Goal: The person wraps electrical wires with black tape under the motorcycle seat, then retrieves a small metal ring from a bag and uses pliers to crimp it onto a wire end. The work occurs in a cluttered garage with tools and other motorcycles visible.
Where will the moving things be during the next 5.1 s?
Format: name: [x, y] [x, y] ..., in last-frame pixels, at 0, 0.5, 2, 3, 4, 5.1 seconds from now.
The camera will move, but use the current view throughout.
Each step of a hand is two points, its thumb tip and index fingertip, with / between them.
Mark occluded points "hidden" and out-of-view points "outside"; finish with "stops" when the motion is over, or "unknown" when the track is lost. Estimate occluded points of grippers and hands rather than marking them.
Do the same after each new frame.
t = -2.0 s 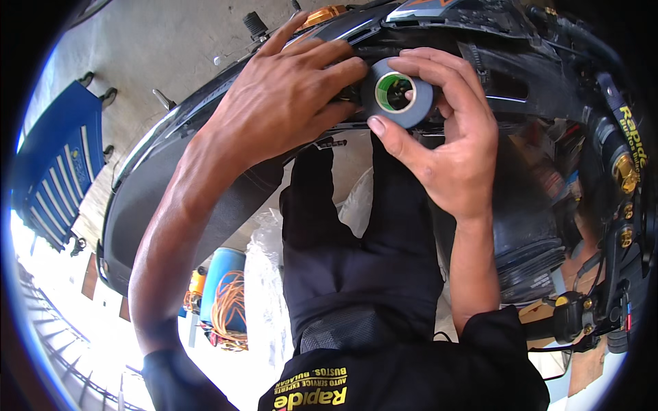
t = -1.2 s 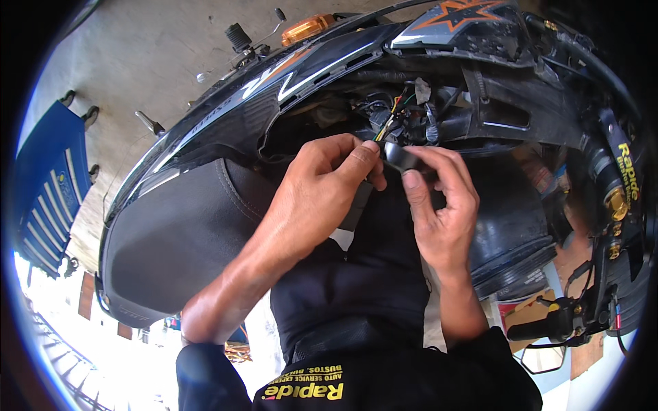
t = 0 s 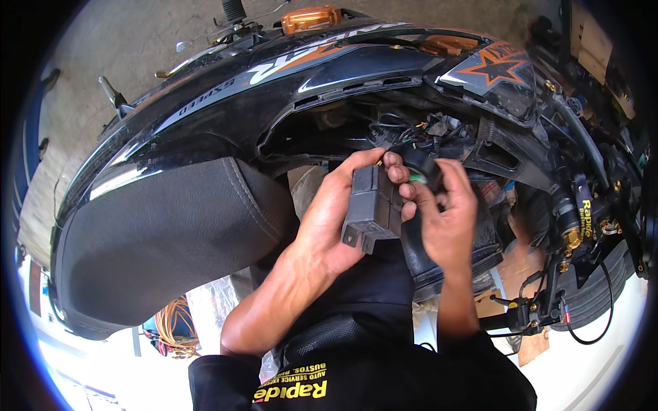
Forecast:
black electrical tape roll: [417, 166] [391, 139] [401, 148] [467, 158] [416, 170] [465, 148]
black relay block with wire bundle: [372, 203] [423, 228] [459, 233] [401, 224] [469, 236] [436, 224]
left hand: [370, 146]/[387, 162] [411, 165]/[438, 156] [439, 159]/[451, 142] [418, 160]/[429, 171] [440, 160]/[466, 149] [428, 130]/[444, 137]
right hand: [412, 182]/[424, 162] [423, 175]/[419, 166] [480, 162]/[468, 154] [469, 170]/[472, 140] [439, 180]/[440, 162] [482, 157]/[478, 129]

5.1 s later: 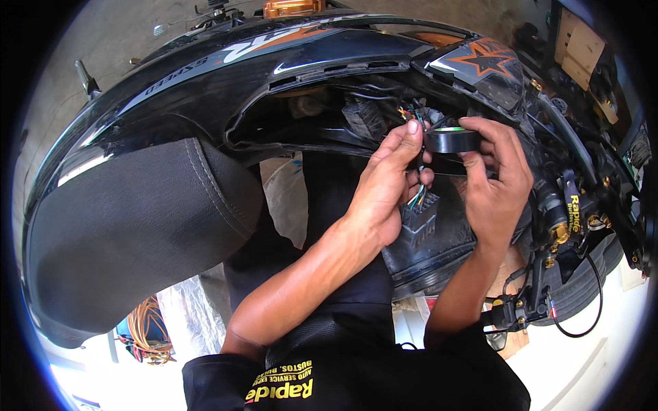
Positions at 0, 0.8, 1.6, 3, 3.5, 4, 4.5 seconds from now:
black electrical tape roll: [451, 140] [447, 151] [400, 153] [452, 143] [446, 162] [409, 148] [398, 143]
black relay block with wire bundle: [419, 219] [444, 239] [507, 171] [396, 180] [370, 168] [506, 146] [490, 155]
left hand: [412, 120]/[428, 128] [423, 134]/[432, 152] [446, 151]/[457, 140] [395, 145]/[415, 156] [405, 142]/[429, 133] [458, 149]/[457, 127] [444, 159]/[450, 147]
right hand: [469, 150]/[467, 120] [436, 171]/[458, 161] [443, 198]/[438, 193] [456, 158]/[466, 127] [438, 173]/[457, 151] [406, 168]/[374, 154] [431, 257]/[450, 203]

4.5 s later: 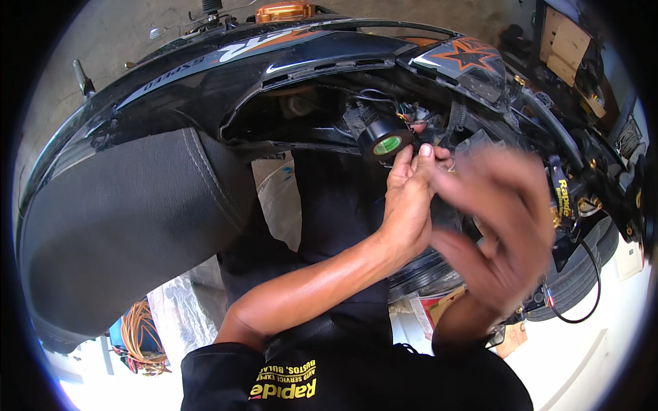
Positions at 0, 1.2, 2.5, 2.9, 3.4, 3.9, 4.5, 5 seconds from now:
black electrical tape roll: [385, 140] [386, 111] hidden [404, 134] hidden hidden [409, 127] [423, 135]
black relay block with wire bundle: [475, 147] [477, 147] [439, 165] [506, 130] [484, 159] [473, 166] [443, 185] [399, 209]
left hand: [430, 153]/[436, 143] [387, 127]/[401, 113] [392, 133]/[390, 138] [427, 127]/[449, 131] [416, 132]/[428, 134] [418, 148]/[434, 133] [384, 132]/[401, 148] [381, 131]/[375, 141]
right hand: [421, 238]/[435, 182] [358, 92]/[372, 80] [427, 155]/[438, 138] [382, 169]/[380, 160] [357, 154]/[359, 145] [383, 154]/[384, 140] [428, 124]/[442, 126] [412, 110]/[429, 122]

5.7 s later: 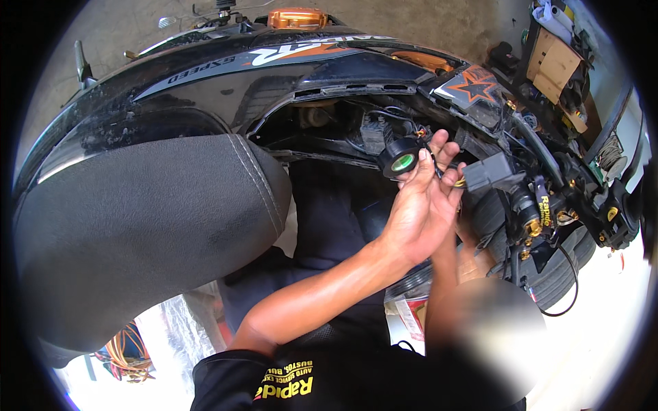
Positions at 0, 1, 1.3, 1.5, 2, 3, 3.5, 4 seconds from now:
black electrical tape roll: [401, 159] [416, 136] [422, 140] [433, 138] [431, 134] [391, 154] hidden hidden
black relay block with wire bundle: [487, 172] [432, 216] [428, 217] [408, 220] [339, 188] [431, 180] [469, 165] [498, 154]
left hand: [422, 149]/[444, 136] [390, 149]/[406, 156] [392, 144]/[409, 160] [386, 142]/[400, 160] [384, 142]/[382, 154] [437, 156]/[446, 139] [431, 160]/[424, 131] [436, 157]/[434, 137]
right hand: [416, 191]/[420, 177] [433, 150]/[437, 128] [415, 152]/[441, 131] [426, 142]/[451, 132] [426, 142]/[446, 121] [412, 185]/[411, 170] [379, 176]/[371, 152] [402, 174]/[395, 138]

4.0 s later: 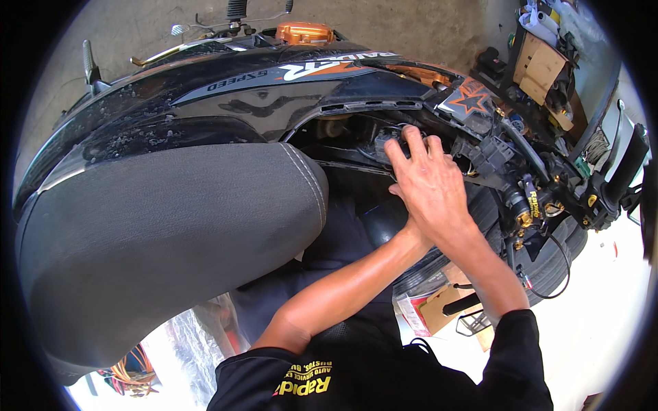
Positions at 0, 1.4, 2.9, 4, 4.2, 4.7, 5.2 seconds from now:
black electrical tape roll: hidden [431, 146] [397, 155] [420, 167] [422, 168] [405, 165] [407, 171]
black relay block with wire bundle: [489, 155] [429, 191] [471, 152] [360, 154] [379, 172] [473, 160] [487, 167]
left hand: [435, 161]/[432, 143] [393, 145]/[403, 150] [425, 152]/[428, 135] [393, 158]/[404, 163] [398, 161]/[408, 165] [434, 163]/[433, 146] [439, 177]/[435, 164]
right hand: [406, 177]/[400, 146] [431, 160]/[432, 147] [436, 259]/[426, 241] [443, 156]/[436, 158] [441, 167]/[439, 147] [513, 178]/[510, 162] [401, 183]/[414, 151]

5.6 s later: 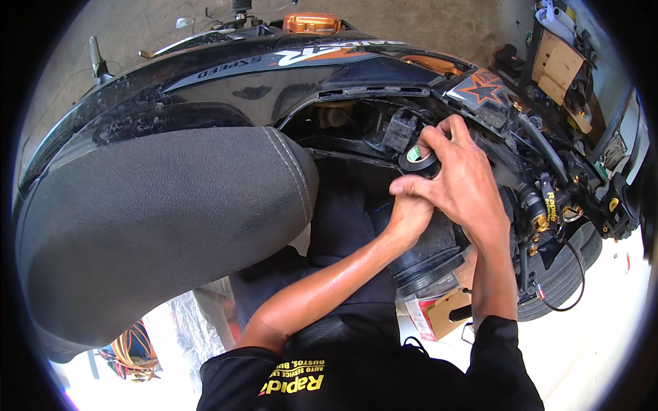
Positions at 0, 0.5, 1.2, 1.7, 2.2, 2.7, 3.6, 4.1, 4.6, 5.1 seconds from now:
black electrical tape roll: [418, 158] [438, 169] hidden hidden [437, 168] [409, 174] [447, 159] [436, 174] [401, 162] [383, 153]
black relay block with wire bundle: [477, 179] [440, 200] [476, 149] [491, 160] [439, 194] [477, 173] [446, 201] [440, 200] [476, 188] hidden
left hand: [441, 173]/[441, 161] [405, 159]/[420, 166] [441, 166]/[434, 144] [444, 175]/[448, 154] [403, 166]/[413, 163] [424, 172]/[438, 150] [408, 169]/[422, 170] [400, 167]/[416, 166] [411, 175]/[423, 165] [414, 179]/[420, 169]
right hand: [401, 172]/[426, 150] [448, 154]/[445, 172] [420, 168]/[417, 155] [405, 172]/[408, 145] [453, 153]/[440, 166] [506, 169]/[497, 155] [443, 170]/[447, 149] [425, 190]/[448, 162] [382, 209]/[391, 192] [386, 170]/[400, 142]

